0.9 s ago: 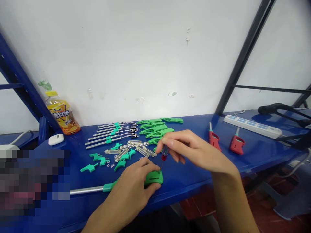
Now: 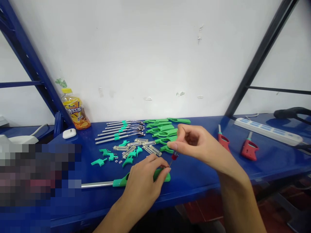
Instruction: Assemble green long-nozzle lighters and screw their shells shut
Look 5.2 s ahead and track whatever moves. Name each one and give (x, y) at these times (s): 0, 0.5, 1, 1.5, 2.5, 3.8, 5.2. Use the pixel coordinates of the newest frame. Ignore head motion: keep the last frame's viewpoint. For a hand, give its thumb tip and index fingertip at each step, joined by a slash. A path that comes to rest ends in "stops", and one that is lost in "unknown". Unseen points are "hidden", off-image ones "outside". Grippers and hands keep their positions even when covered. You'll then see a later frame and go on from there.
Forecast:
right hand: (166, 148)/(183, 148) (166, 150)/(177, 145) (170, 146)/(180, 146) (167, 150)/(175, 148) (168, 153)/(175, 150) (173, 149)/(169, 156) (169, 146)/(167, 149)

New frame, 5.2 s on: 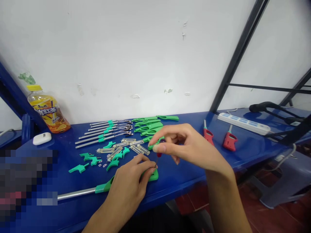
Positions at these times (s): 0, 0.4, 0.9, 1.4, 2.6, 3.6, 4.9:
green long-nozzle lighter: (106, 186) (107, 186) (107, 187) (107, 188) (110, 183) (114, 174) (119, 178)
small screwdriver with red and clear handle: (159, 155) (156, 152) (157, 157) (157, 155) (166, 150) (155, 158) (155, 158)
left hand: (152, 166)/(157, 176) (152, 166)/(160, 172) (152, 167)/(159, 171) (150, 168)/(158, 169) (137, 182)/(149, 169) (131, 170)/(147, 158) (137, 183)/(136, 179)
right hand: (152, 146)/(151, 149) (155, 139)/(153, 148) (155, 146)/(153, 159) (149, 158)/(161, 152) (169, 156)/(172, 150) (153, 173)/(152, 163) (151, 175)/(162, 183)

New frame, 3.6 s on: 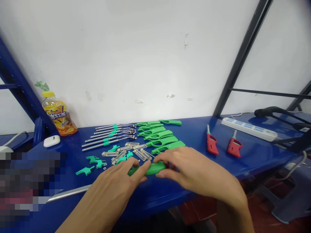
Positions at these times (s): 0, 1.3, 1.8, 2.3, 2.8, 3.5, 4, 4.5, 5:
green long-nozzle lighter: (119, 177) (124, 181) (123, 177) (121, 161) (135, 145) (168, 121) (169, 121) (169, 120) (162, 122)
left hand: (135, 174)/(150, 162) (141, 187)/(140, 183) (140, 177)/(145, 175) (116, 160)/(127, 154) (116, 154)/(125, 137) (125, 156)/(136, 149) (127, 156)/(138, 152) (129, 157)/(140, 156) (130, 155)/(140, 154)
right hand: (157, 177)/(155, 167) (155, 179)/(165, 187) (151, 198)/(147, 176) (166, 183)/(128, 161) (156, 171)/(134, 144) (171, 136)/(165, 117) (172, 136)/(169, 122) (172, 138)/(168, 119) (167, 135)/(163, 119)

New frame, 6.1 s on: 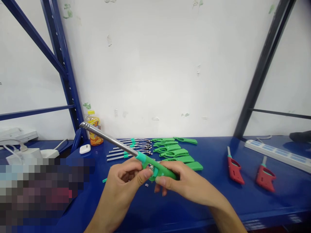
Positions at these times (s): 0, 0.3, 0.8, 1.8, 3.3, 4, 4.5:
green long-nozzle lighter: (146, 161) (146, 160) (142, 164) (143, 164) (216, 159) (215, 156) (215, 156)
green lighter shell with trigger loop: (190, 166) (190, 166) (190, 166) (190, 166) (190, 166) (190, 170) (195, 170)
left hand: (154, 168)/(150, 184) (153, 164)/(147, 184) (139, 154)/(143, 153) (142, 155)/(143, 156) (134, 156)/(136, 157) unknown
right hand: (154, 181)/(155, 184) (151, 190)/(150, 180) (155, 191)/(156, 189) (152, 195)/(152, 182) (211, 159)/(222, 170) (193, 174)/(187, 162) (192, 175)/(187, 166)

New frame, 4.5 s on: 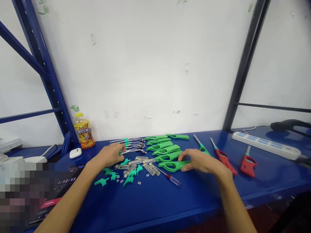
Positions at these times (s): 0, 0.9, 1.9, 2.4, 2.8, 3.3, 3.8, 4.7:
green lighter shell with trigger loop: (176, 166) (178, 165) (180, 166) (154, 192) (145, 192) (145, 196) stops
metal nozzle tube with teal collar and wires: (121, 153) (121, 147) (124, 145) (119, 178) (112, 189) (117, 199) (116, 201) (119, 200)
left hand: (125, 156)/(124, 151) (129, 142)/(131, 141) (133, 141)/(130, 147) (130, 177)/(136, 170) (129, 188)/(133, 181) (124, 198)/(135, 190) (123, 203)/(131, 193) (123, 199)/(131, 201)
right hand: (183, 170)/(179, 162) (190, 168)/(185, 159) (185, 171)/(184, 169) (167, 195)/(163, 191) (162, 192)/(160, 188) (163, 205)/(160, 196) (163, 204)/(160, 196) (164, 204)/(161, 194)

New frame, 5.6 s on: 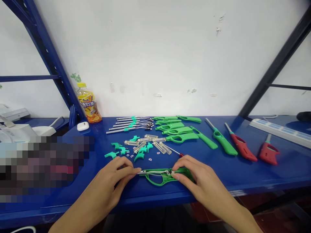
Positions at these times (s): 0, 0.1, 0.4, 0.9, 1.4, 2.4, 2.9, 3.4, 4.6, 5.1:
left hand: (133, 172)/(144, 174) (133, 171)/(143, 174) (134, 171)/(142, 174) (133, 172)/(142, 175) (133, 173)/(143, 173) (133, 172)/(139, 177) (133, 172)/(140, 175) (134, 174)/(142, 166) (156, 167)/(159, 173) (147, 172)/(153, 165)
right hand: (175, 171)/(173, 174) (175, 171)/(174, 175) (174, 171)/(175, 175) (171, 170)/(168, 168) (167, 170)/(166, 170) (167, 179)/(166, 179) (166, 175)/(166, 177) (167, 175)/(171, 181) (169, 172)/(171, 177) (170, 172)/(173, 179)

